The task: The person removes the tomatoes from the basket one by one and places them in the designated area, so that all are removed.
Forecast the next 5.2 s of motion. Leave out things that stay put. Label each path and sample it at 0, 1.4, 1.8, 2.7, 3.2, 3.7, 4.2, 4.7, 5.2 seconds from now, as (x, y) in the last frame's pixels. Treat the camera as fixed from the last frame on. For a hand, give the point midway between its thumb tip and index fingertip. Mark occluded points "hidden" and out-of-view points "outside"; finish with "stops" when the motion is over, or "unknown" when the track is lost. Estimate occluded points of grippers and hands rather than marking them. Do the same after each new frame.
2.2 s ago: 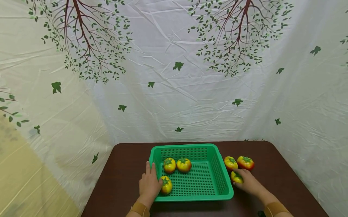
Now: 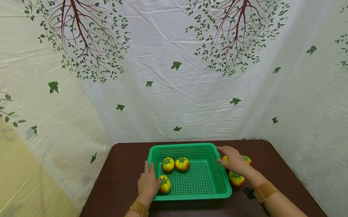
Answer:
yellow-red tomato with green stem: (182, 165) (182, 165) (182, 163) (181, 165) (181, 167) (182, 167) (187, 157) (193, 152) (205, 147)
right hand: (222, 154) (183, 168) (185, 170) (186, 166) (185, 166) (185, 165) (190, 157) (197, 151) (209, 146)

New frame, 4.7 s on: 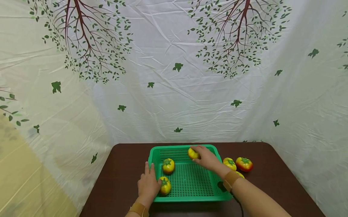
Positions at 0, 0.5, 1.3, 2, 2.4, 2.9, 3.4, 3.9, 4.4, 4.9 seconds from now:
yellow-red tomato with green stem: (194, 153) (206, 149) (233, 148) (249, 157) (251, 162) (252, 168) (253, 172) stops
right hand: (197, 152) (209, 147) (235, 147) (251, 155) (253, 160) (254, 165) (255, 168) (256, 171) (255, 170) (254, 169)

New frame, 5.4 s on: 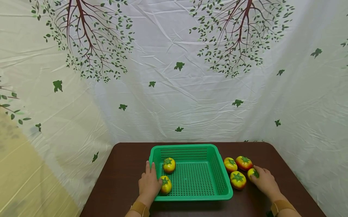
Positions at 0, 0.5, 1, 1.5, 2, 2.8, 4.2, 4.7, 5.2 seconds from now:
right hand: (255, 169) (256, 166) (253, 157) (236, 148) (215, 145) (191, 156) (182, 180) (185, 182) (184, 175)

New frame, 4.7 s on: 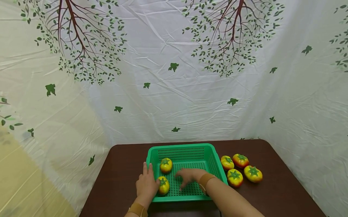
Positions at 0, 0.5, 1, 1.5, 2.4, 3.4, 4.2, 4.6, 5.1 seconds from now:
yellow-red tomato with green stem: (166, 165) (166, 165) (166, 165) (166, 166) (167, 171) (172, 177) (177, 173) (180, 167) (191, 158)
right hand: (183, 182) (181, 176) (172, 168) (172, 170) (172, 171) (175, 175) (181, 171) (183, 165) (194, 157)

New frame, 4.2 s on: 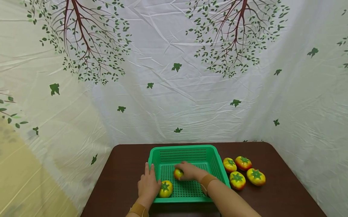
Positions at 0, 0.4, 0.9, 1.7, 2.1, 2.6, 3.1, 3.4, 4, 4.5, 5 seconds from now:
yellow-red tomato with green stem: (179, 174) (182, 168) (193, 159) (218, 155) (229, 158) (241, 169) (242, 178) (244, 181) (246, 191) (245, 194) (244, 194)
right hand: (182, 172) (185, 166) (196, 158) (220, 154) (231, 157) (242, 167) (243, 175) (244, 178) (246, 189) (246, 191) (244, 191)

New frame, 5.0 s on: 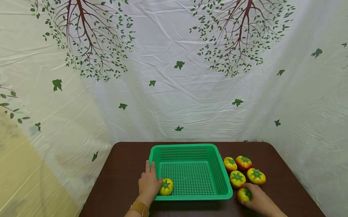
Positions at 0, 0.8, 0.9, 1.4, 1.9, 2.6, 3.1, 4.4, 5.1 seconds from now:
right hand: (245, 192) (245, 191) (245, 191) (244, 191) (244, 190) (245, 183) (235, 174) (184, 165) (173, 170)

